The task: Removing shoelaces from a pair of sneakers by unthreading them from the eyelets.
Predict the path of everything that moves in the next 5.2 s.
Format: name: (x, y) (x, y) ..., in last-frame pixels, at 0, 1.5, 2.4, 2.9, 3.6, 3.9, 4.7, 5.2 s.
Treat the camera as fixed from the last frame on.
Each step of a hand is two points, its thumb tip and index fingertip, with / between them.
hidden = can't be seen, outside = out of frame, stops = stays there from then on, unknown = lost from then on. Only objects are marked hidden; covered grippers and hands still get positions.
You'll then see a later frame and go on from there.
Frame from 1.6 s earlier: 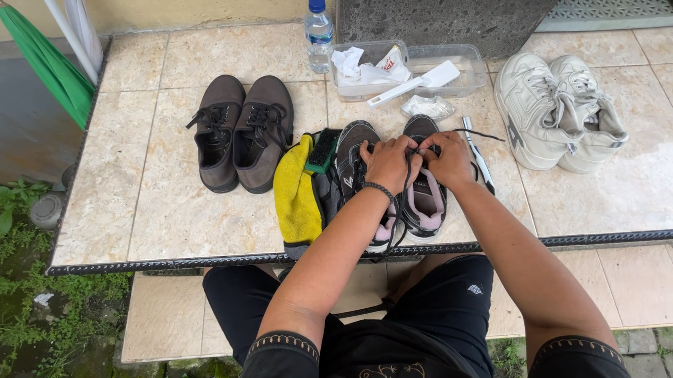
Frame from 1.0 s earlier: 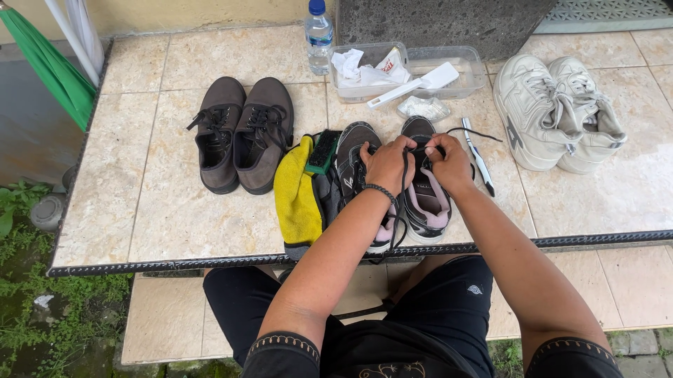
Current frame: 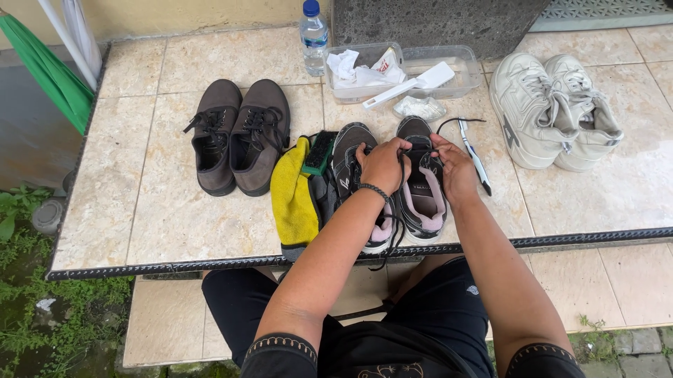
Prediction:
left hand: (406, 153)/(407, 148) (405, 154)/(410, 149) (403, 156)/(407, 151) (404, 154)/(409, 148) (406, 142)/(403, 143) (419, 149)/(408, 156) (414, 158)/(408, 154) (413, 157)/(407, 154)
right hand: (441, 151)/(435, 150) (421, 150)/(422, 150) (418, 152)/(419, 149) (474, 140)/(475, 142) (416, 157)/(418, 148) (416, 157)/(418, 151) (432, 148)/(434, 145) (417, 159)/(418, 152)

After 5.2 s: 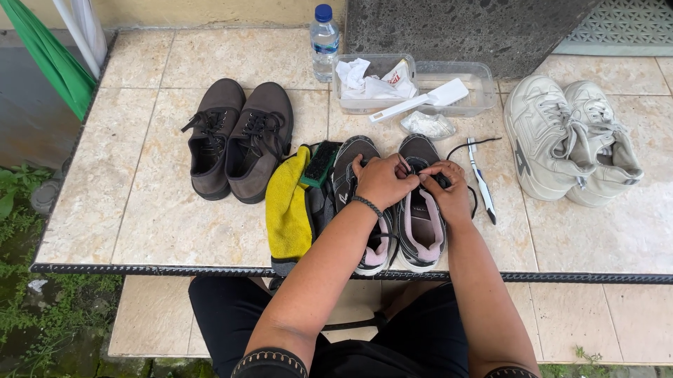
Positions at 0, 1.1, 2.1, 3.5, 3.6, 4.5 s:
left hand: (416, 178)/(409, 174) (416, 179)/(407, 174) (413, 179)/(405, 171) (415, 179)/(416, 174) (416, 179)/(414, 175) (397, 148)/(405, 142)
right hand: (420, 178)/(422, 171) (418, 179)/(420, 172) (441, 176)/(439, 174) (430, 175)/(443, 163) (430, 176)/(439, 165) (464, 156)/(455, 153)

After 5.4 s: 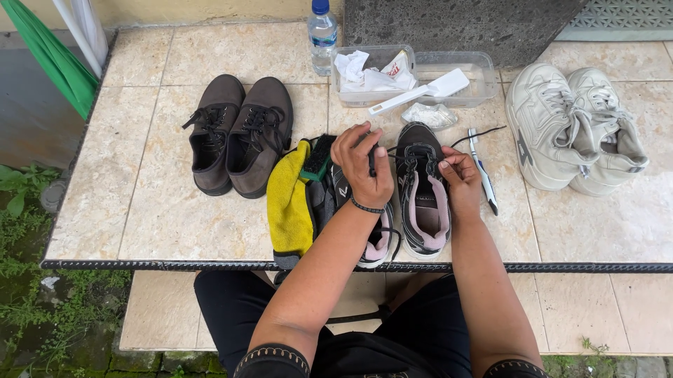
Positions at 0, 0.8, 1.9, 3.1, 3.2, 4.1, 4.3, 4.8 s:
black shoelace: (416, 154) (428, 165) (425, 164) (422, 159) (424, 159) (427, 162) stops
left hand: (380, 149)/(382, 133) (422, 171)/(420, 160) (421, 165)/(416, 160) (427, 152)/(412, 138) (419, 149)/(424, 140) (424, 169)/(418, 169) (420, 169)/(414, 167) (425, 170)/(421, 166)
right hand: (440, 162)/(444, 163) (434, 169)/(438, 166) (426, 174)/(420, 166) (446, 169)/(435, 179) stops

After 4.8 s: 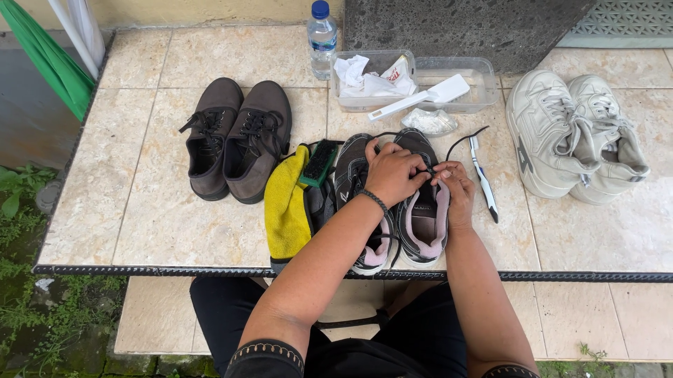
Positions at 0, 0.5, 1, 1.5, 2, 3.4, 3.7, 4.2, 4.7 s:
black shoelace: (430, 170) (427, 165) (431, 169) (428, 166) (423, 165) (424, 160) (416, 157) (429, 164) (426, 160)
left hand: (425, 175)/(421, 171) (422, 159)/(415, 164) (427, 174)/(425, 173) (422, 178)/(420, 176) (415, 168)/(408, 170) (424, 161)/(414, 162) (397, 143)/(393, 146) (425, 172)/(420, 170) (424, 167)/(417, 167)

